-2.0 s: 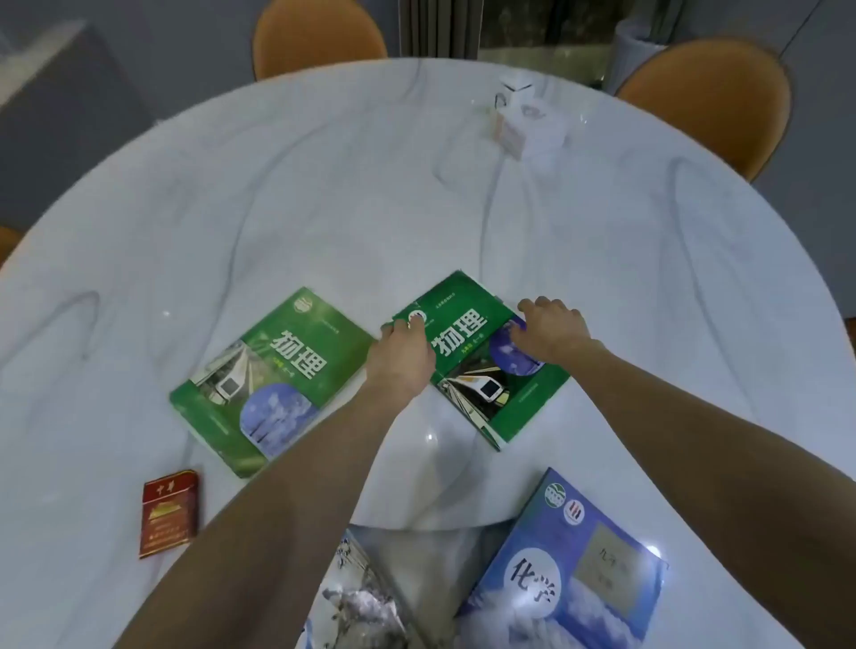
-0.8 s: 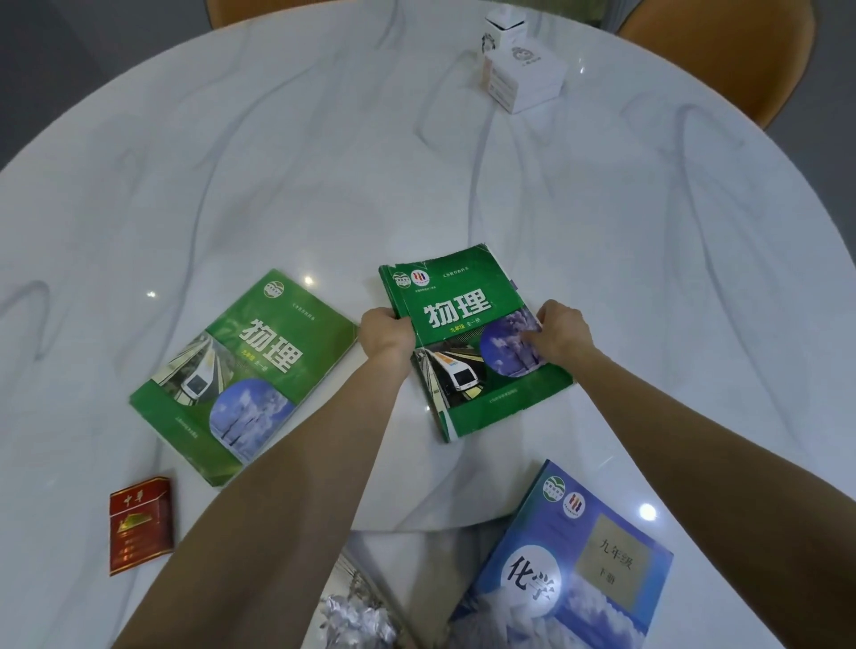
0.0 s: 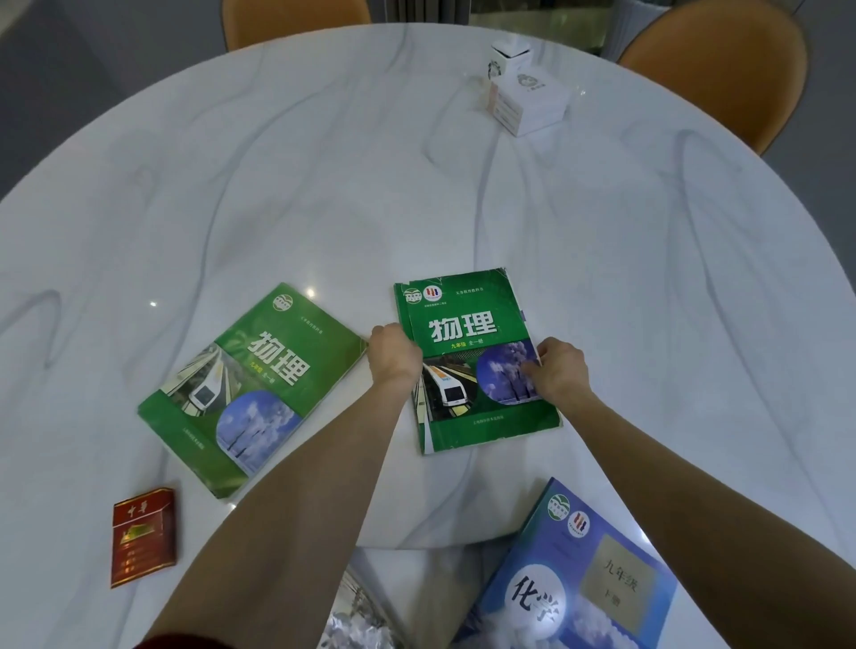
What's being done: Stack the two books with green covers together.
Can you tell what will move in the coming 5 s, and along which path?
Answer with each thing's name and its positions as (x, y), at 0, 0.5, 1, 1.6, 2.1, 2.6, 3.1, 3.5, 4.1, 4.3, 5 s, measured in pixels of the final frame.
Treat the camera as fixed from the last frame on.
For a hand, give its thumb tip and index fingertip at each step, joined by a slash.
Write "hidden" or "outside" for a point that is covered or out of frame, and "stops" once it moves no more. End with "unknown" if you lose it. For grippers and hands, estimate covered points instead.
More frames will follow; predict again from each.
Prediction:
light green physics textbook: (253, 388) (253, 388) (248, 389) (265, 391) (245, 379) (325, 347) (455, 342) (482, 349) (478, 354) (477, 356) (480, 367)
left hand: (401, 344)/(404, 347) (321, 326)/(318, 320) (221, 353)/(216, 339) (231, 362)/(213, 361) (182, 349)/(197, 334) (252, 329)/(263, 326) (387, 335)/(385, 333) (426, 350)/(417, 349) (418, 358)/(409, 365) (418, 361)/(409, 368) (419, 394)/(412, 390)
right hand: (529, 365)/(541, 360) (439, 340)/(448, 338) (325, 386)/(339, 369) (318, 400)/(339, 374) (308, 400)/(310, 404) (397, 351)/(402, 340) (518, 328)/(514, 319) (543, 328)/(535, 330) (537, 340)/(529, 351) (535, 341)/(532, 352) (564, 382)/(564, 373)

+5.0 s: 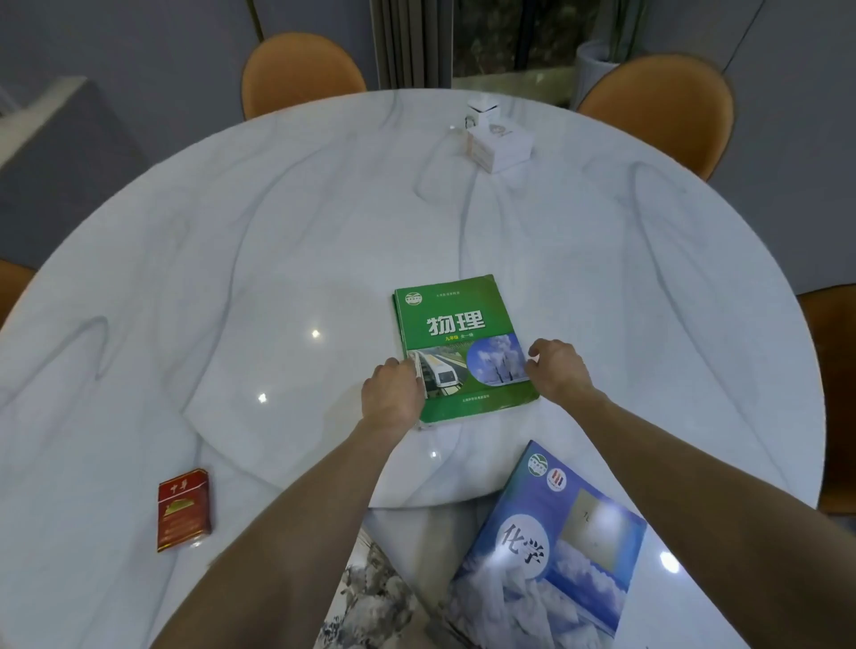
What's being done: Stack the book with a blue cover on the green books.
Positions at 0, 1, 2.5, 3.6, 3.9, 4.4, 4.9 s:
blue chemistry textbook: (546, 562) (536, 565) (476, 351) (463, 346) stops
left hand: (414, 374)/(409, 373) (499, 534)/(487, 517) (406, 345)/(399, 335) (409, 353)/(412, 357) (409, 353)/(410, 363) (406, 352)/(402, 364) (368, 370)/(366, 363)
right hand: (535, 360)/(536, 355) (598, 578)/(611, 547) (539, 335)/(536, 321) (511, 326)/(511, 322) (514, 329)/(511, 324) (515, 327)/(516, 322) (474, 350)/(478, 344)

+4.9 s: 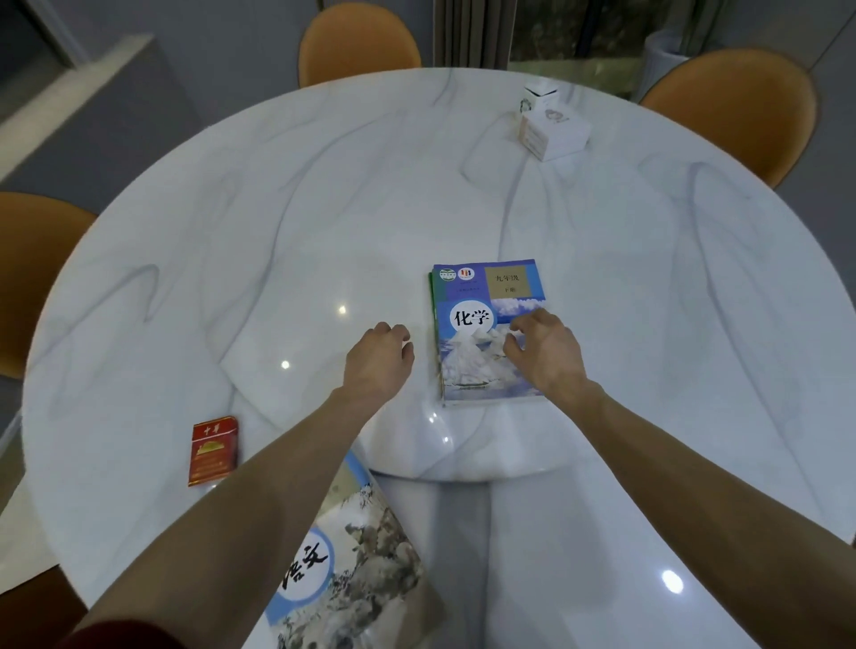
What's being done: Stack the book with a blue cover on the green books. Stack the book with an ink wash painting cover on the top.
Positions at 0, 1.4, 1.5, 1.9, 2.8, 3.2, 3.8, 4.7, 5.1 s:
textbook with ink wash painting cover: (341, 565) (333, 568) (339, 566) (359, 493) (505, 322) (507, 329) (500, 329) stops
left hand: (401, 342)/(399, 335) (264, 590)/(260, 581) (261, 592)/(262, 582) (268, 491)/(272, 474) (438, 297)/(441, 295) (444, 308)/(452, 312) (437, 307)/(435, 307) (431, 280)/(440, 292) (433, 279)/(433, 289)
right hand: (509, 334)/(513, 329) (391, 528)/(389, 531) (388, 527)/(387, 531) (423, 466)/(417, 464) (559, 316)/(555, 320) (556, 322)/(553, 326) (546, 305)/(545, 306) (533, 271)/(531, 284) (532, 272)/(536, 281)

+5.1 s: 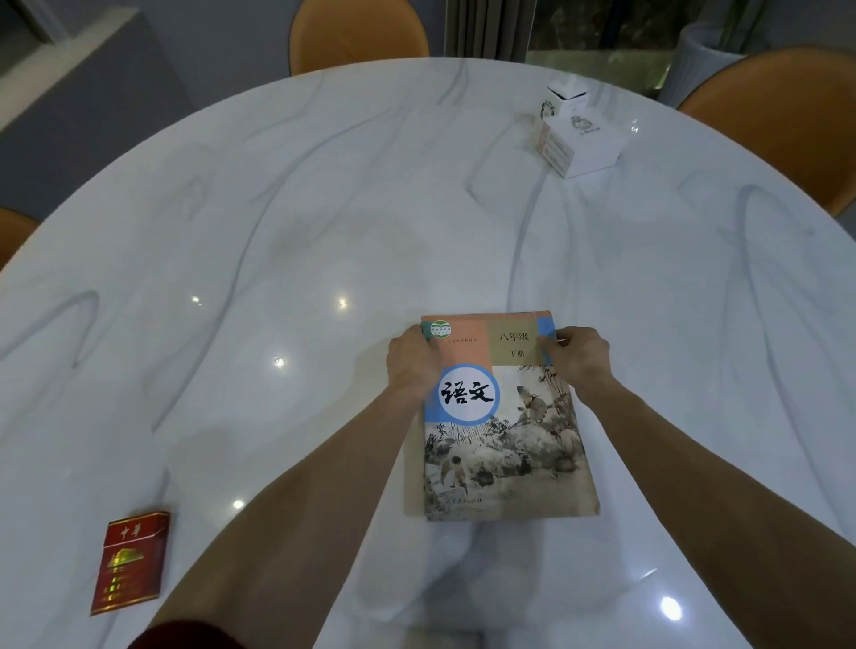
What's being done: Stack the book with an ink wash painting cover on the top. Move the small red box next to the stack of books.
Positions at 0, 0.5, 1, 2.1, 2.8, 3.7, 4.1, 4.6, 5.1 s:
small red box: (130, 561) (130, 561) hidden (135, 557) (179, 516) (651, 549) (804, 565) (829, 586) (837, 579)
left hand: (424, 337)/(424, 347) (347, 358)/(353, 346) (171, 488)/(178, 457) (140, 604)/(128, 521) (191, 573)/(172, 481) (691, 627)/(651, 511) (850, 635)/(799, 526) outside/(820, 548) outside/(829, 541)
right hand: (549, 335)/(553, 342) (501, 357)/(502, 356) (277, 471)/(291, 437) (136, 573)/(154, 542) (192, 530)/(202, 497) (699, 566)/(683, 537) outside/(840, 563) outside/(855, 588) outside

